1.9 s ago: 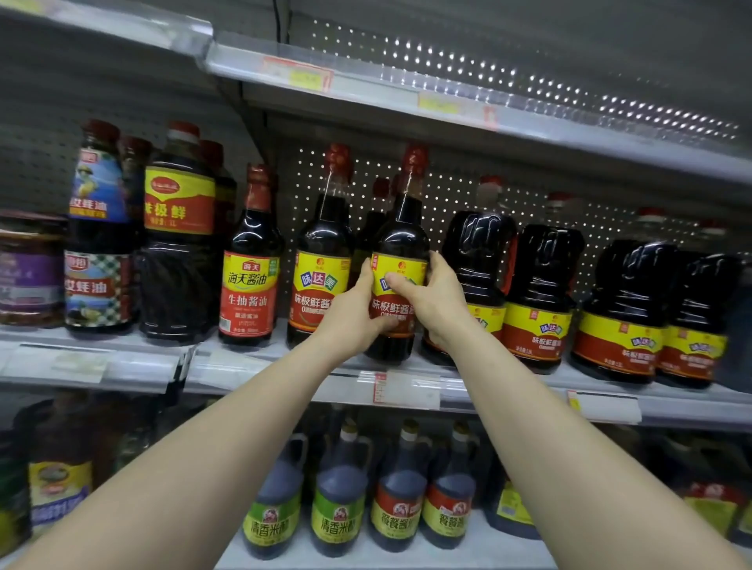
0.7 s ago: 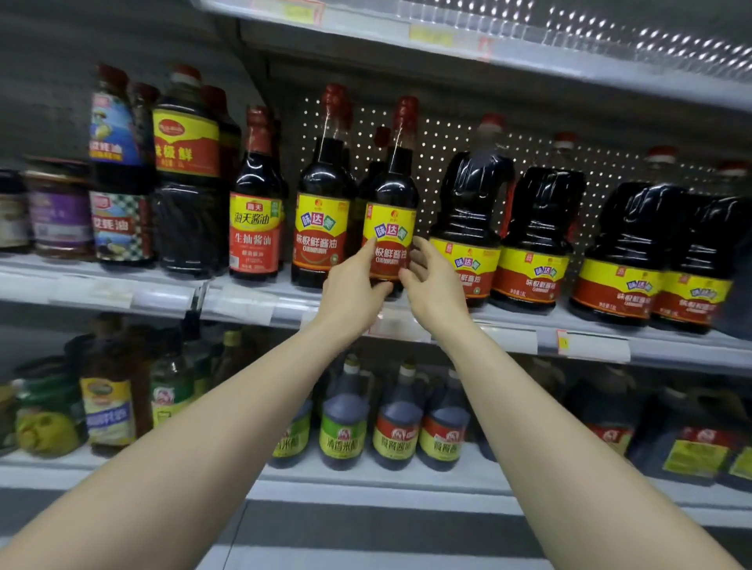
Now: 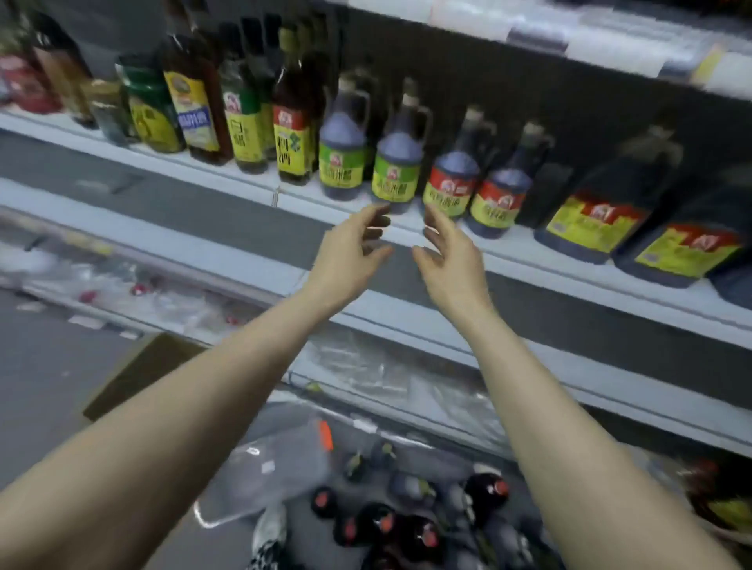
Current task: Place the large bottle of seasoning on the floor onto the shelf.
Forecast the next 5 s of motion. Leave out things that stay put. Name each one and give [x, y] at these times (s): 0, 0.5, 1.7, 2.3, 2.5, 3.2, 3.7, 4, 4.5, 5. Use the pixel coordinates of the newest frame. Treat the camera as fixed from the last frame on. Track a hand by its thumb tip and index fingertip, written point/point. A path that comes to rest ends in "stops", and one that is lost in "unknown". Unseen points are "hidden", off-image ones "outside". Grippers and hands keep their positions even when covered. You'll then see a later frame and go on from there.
large soy sauce bottle with orange cap and white neck ring: [323, 503] [323, 503] [320, 513] [325, 517] [323, 507] [313, 452] [313, 366] [313, 293] [250, 135] [127, 8]
left hand: [388, 249]/[387, 209] [322, 435]/[325, 403] [311, 534]/[309, 502] [310, 534]/[316, 503] [314, 531]/[315, 495] [318, 444]/[315, 409] [314, 337]/[317, 305] [322, 246]/[327, 209] [274, 66]/[296, 52] outside
right hand: [418, 250]/[427, 207] [361, 440]/[367, 405] [315, 530]/[321, 496] [315, 533]/[323, 502] [311, 520]/[321, 493] [313, 420]/[319, 412] [320, 344]/[326, 305] [323, 258]/[335, 200] [276, 95]/[304, 48] outside

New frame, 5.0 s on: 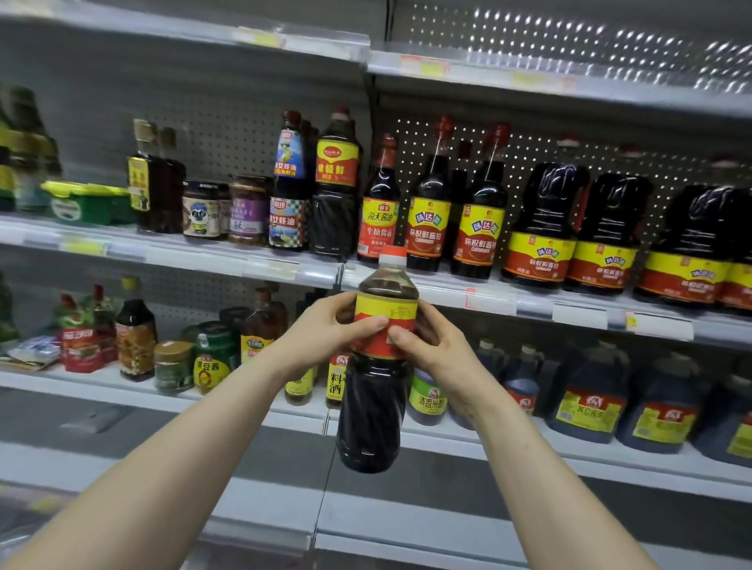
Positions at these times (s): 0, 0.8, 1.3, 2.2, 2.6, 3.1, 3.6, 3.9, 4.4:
large soy sauce bottle with orange cap and white neck ring: [378, 362] [389, 273] [341, 214] [308, 184] [318, 177] [326, 177] [325, 180] stops
left hand: [387, 318]/[388, 302] [388, 316]/[386, 287] [354, 262]/[331, 229] [325, 238]/[314, 215] [321, 232]/[318, 200] [327, 229]/[321, 196] [330, 230]/[323, 202] [331, 230]/[322, 203] [330, 236]/[314, 206]
right hand: [387, 331]/[392, 299] [396, 244]/[394, 229] [320, 217]/[354, 195] [300, 212]/[332, 184] [316, 205]/[343, 177] [323, 203]/[347, 175] [324, 206]/[339, 176] [326, 205]/[341, 179] [330, 211]/[340, 193]

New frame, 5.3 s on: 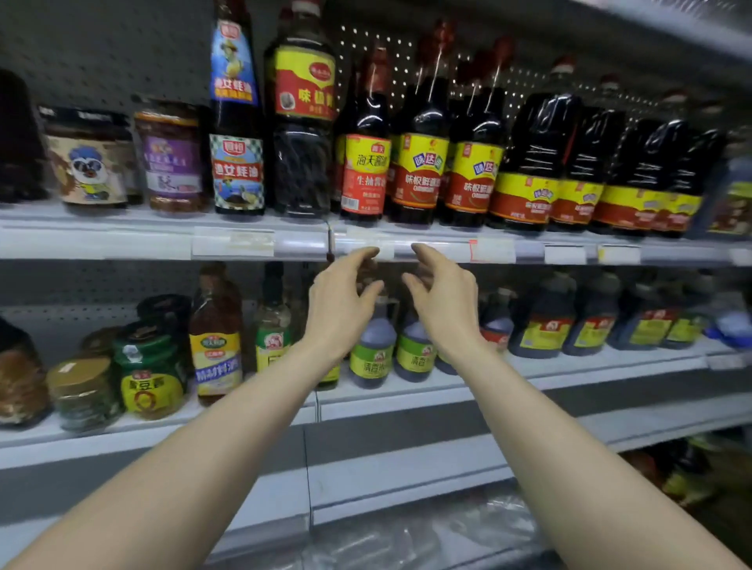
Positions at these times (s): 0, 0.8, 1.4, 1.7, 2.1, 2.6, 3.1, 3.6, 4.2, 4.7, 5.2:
large soy sauce bottle with red cap: hidden outside outside outside outside outside outside outside outside [564, 557] [529, 466]
left hand: [379, 283]/[376, 247] [605, 530]/[584, 484] outside outside outside outside outside outside outside [533, 515]/[532, 501] [498, 436]/[490, 409]
right hand: [407, 274]/[415, 242] [635, 531]/[632, 489] outside outside outside outside outside outside outside [564, 555]/[550, 511] [523, 456]/[517, 405]

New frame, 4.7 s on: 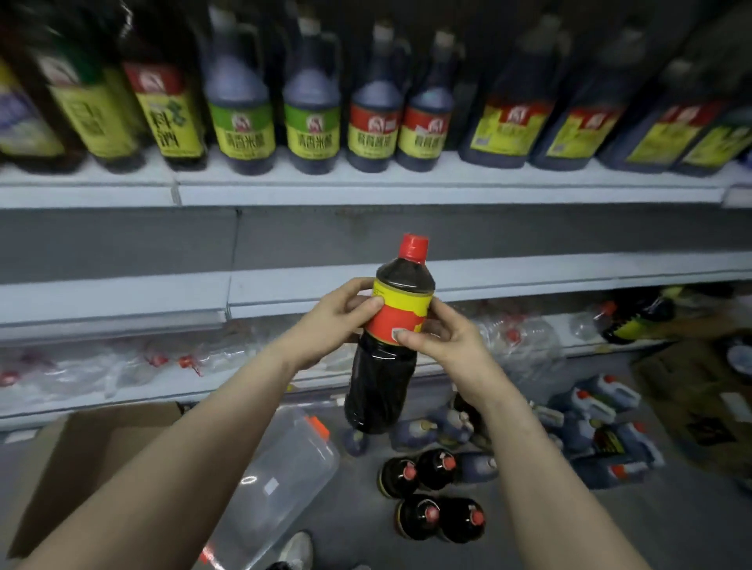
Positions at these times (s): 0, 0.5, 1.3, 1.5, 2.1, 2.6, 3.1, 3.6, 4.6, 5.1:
large soy sauce bottle with red cap: [391, 336] [323, 221] outside outside hidden hidden outside outside outside outside
left hand: [378, 299]/[387, 287] [287, 180]/[302, 151] outside outside unknown
right hand: [393, 335]/[403, 297] [308, 204]/[336, 143] outside outside unknown

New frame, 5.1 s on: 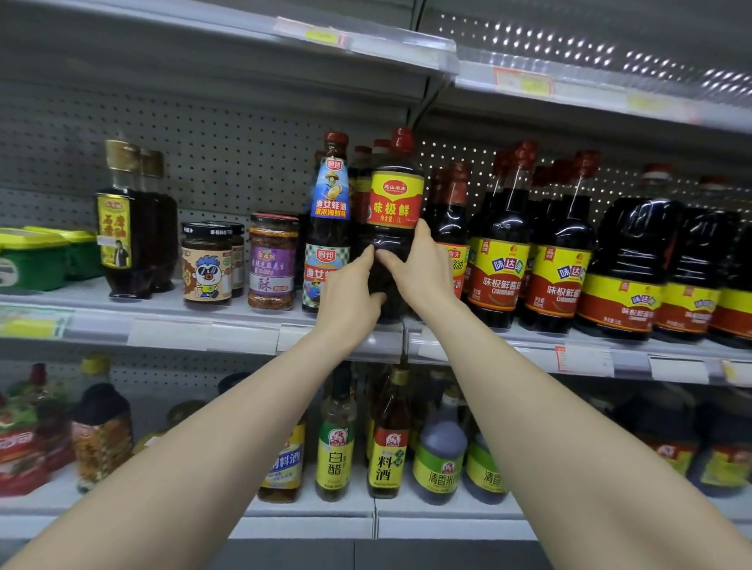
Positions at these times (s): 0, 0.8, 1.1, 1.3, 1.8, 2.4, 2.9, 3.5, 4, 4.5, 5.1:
large soy sauce bottle with red cap: [392, 229] [402, 268] [402, 268] [402, 268] hidden hidden hidden hidden hidden hidden hidden
left hand: [380, 293]/[368, 240] [506, 388]/[494, 335] [674, 507]/[650, 437] outside/[750, 514] outside outside outside outside outside outside outside
right hand: [380, 249]/[410, 224] [518, 393]/[534, 335] [710, 516]/[707, 456] outside outside outside outside outside outside outside outside

